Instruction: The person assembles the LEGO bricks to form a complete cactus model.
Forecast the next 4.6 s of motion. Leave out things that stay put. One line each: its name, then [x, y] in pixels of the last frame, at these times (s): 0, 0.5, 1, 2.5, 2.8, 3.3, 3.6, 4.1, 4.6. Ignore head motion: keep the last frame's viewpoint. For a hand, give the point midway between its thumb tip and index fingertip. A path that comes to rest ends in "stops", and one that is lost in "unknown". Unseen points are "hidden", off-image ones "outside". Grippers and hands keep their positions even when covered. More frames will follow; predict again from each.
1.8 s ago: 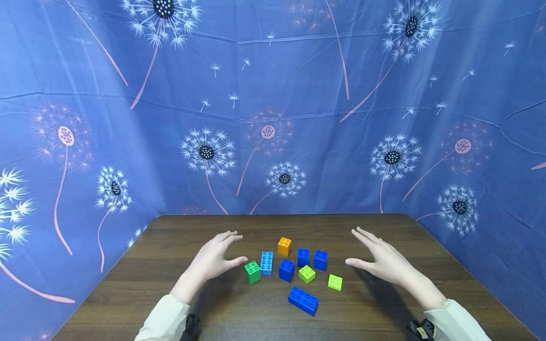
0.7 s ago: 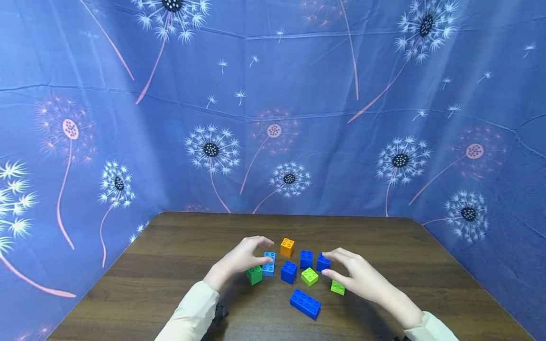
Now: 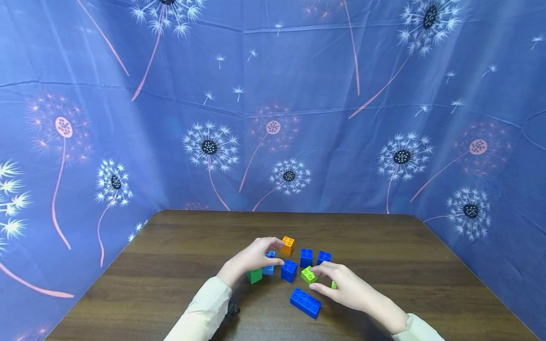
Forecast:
small dark blue square brick: [289, 270] [290, 271] [290, 272] [286, 279] [286, 280] [287, 284] [288, 286] [292, 288] [296, 294]
long dark blue brick: [305, 302] [305, 304] [305, 303] [320, 288] [322, 285] [322, 279] [320, 280] [315, 279] [306, 281]
left hand: [289, 256] [295, 269] [296, 272] [292, 281] [291, 281] [290, 286] [292, 289] [295, 292] [297, 294]
right hand: [316, 283] [310, 300] [311, 308] [324, 294] [326, 288] [324, 281] [322, 281] [317, 281] [309, 284]

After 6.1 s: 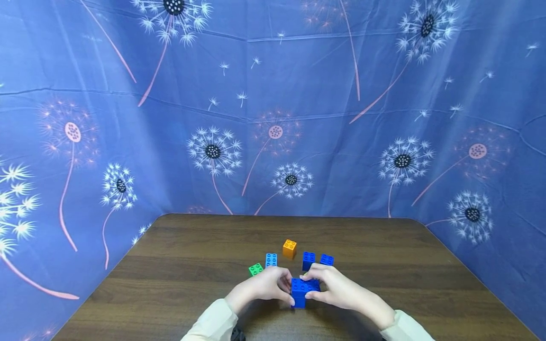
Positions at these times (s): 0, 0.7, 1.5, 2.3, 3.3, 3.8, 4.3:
lime green square brick: [309, 275] [309, 275] [309, 275] [309, 275] [311, 272] [303, 273] [293, 272]
left hand: [299, 298] [300, 300] [299, 301] [299, 300] [303, 283] [300, 279] [299, 274]

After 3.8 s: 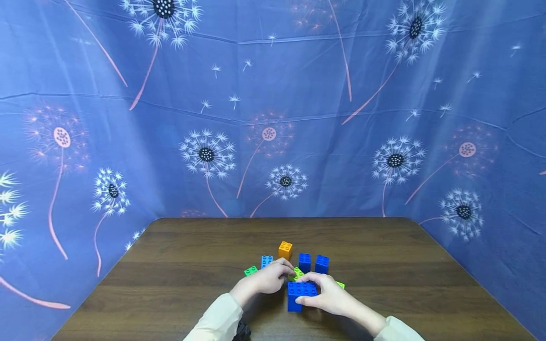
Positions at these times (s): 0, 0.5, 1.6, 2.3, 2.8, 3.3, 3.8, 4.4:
small dark blue square brick: [294, 306] [294, 306] [294, 305] [293, 297] [293, 297] [294, 298] [292, 296] [291, 292]
long dark blue brick: [302, 290] [301, 290] [301, 289] [300, 282] [301, 282] stops
lime green square brick: [298, 274] [289, 274] [287, 277] [281, 274] [281, 273] [282, 266] [280, 257] [285, 262]
left hand: [296, 280] [294, 275] [293, 283] [287, 280] [287, 277] [288, 269] [285, 260] [290, 266]
right hand: [302, 295] [301, 295] [301, 295] [300, 286] [300, 287] [301, 288] [300, 286] [299, 282]

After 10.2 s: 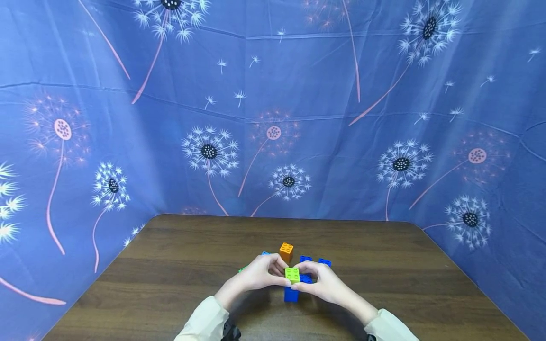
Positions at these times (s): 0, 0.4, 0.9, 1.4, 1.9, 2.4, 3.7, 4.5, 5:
long light blue brick: [265, 253] [265, 253] [265, 253] [265, 253] [265, 253] [269, 267] [272, 263] [269, 260] [268, 255]
left hand: [294, 280] [294, 280] [288, 268] [271, 259] [260, 263] [266, 265] [269, 267] [267, 263] [267, 257]

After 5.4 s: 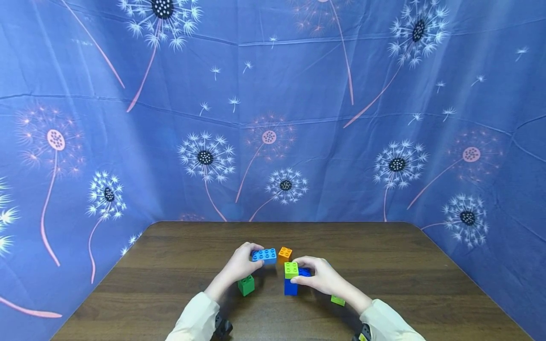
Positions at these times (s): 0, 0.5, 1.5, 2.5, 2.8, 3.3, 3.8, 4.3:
long light blue brick: [264, 256] [268, 255] [279, 259] [284, 261] stops
left hand: [267, 258] [272, 257] [283, 260] [288, 263] stops

